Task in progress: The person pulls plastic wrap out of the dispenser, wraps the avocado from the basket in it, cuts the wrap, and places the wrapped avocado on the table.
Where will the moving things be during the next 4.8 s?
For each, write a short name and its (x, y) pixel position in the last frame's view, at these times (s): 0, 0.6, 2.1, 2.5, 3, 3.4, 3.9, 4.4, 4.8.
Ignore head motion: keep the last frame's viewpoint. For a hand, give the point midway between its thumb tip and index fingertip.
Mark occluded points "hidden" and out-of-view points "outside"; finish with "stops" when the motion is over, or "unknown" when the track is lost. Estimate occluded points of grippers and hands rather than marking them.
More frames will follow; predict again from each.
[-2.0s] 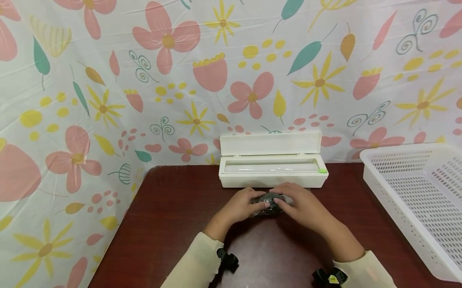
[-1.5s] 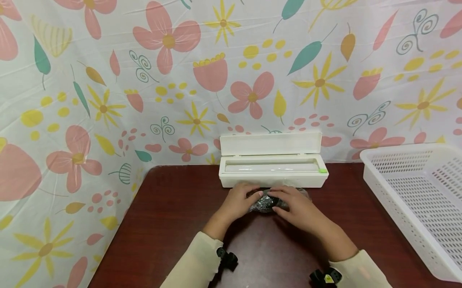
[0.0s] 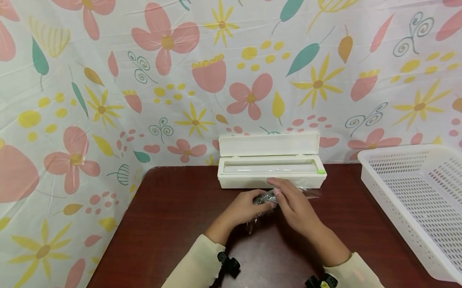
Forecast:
dark avocado in plastic wrap: (268, 201) (268, 201) (280, 198) (286, 198) (287, 201) (285, 199) (278, 198) (274, 196) (272, 202)
left hand: (280, 199) (282, 199) (283, 196) (285, 199) (286, 202) (282, 201) (279, 198) (280, 192) (293, 192)
right hand: (278, 186) (277, 189) (293, 180) (299, 178) (301, 183) (296, 181) (289, 182) (286, 183) (281, 185)

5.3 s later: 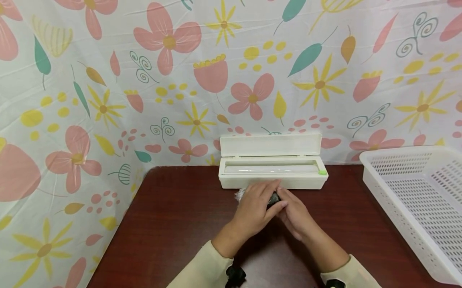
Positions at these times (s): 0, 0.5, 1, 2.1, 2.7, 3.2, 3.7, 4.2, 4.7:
left hand: (291, 191) (286, 192) (281, 188) (275, 186) (275, 188) (268, 183) (265, 182) (266, 190) (268, 198)
right hand: (281, 187) (281, 186) (281, 185) (288, 190) (284, 192) (271, 196) (273, 200) stops

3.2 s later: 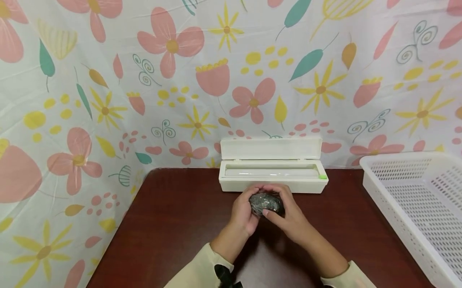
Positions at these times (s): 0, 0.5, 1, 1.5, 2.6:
left hand: (268, 186) (265, 185) (266, 193) (268, 201) unknown

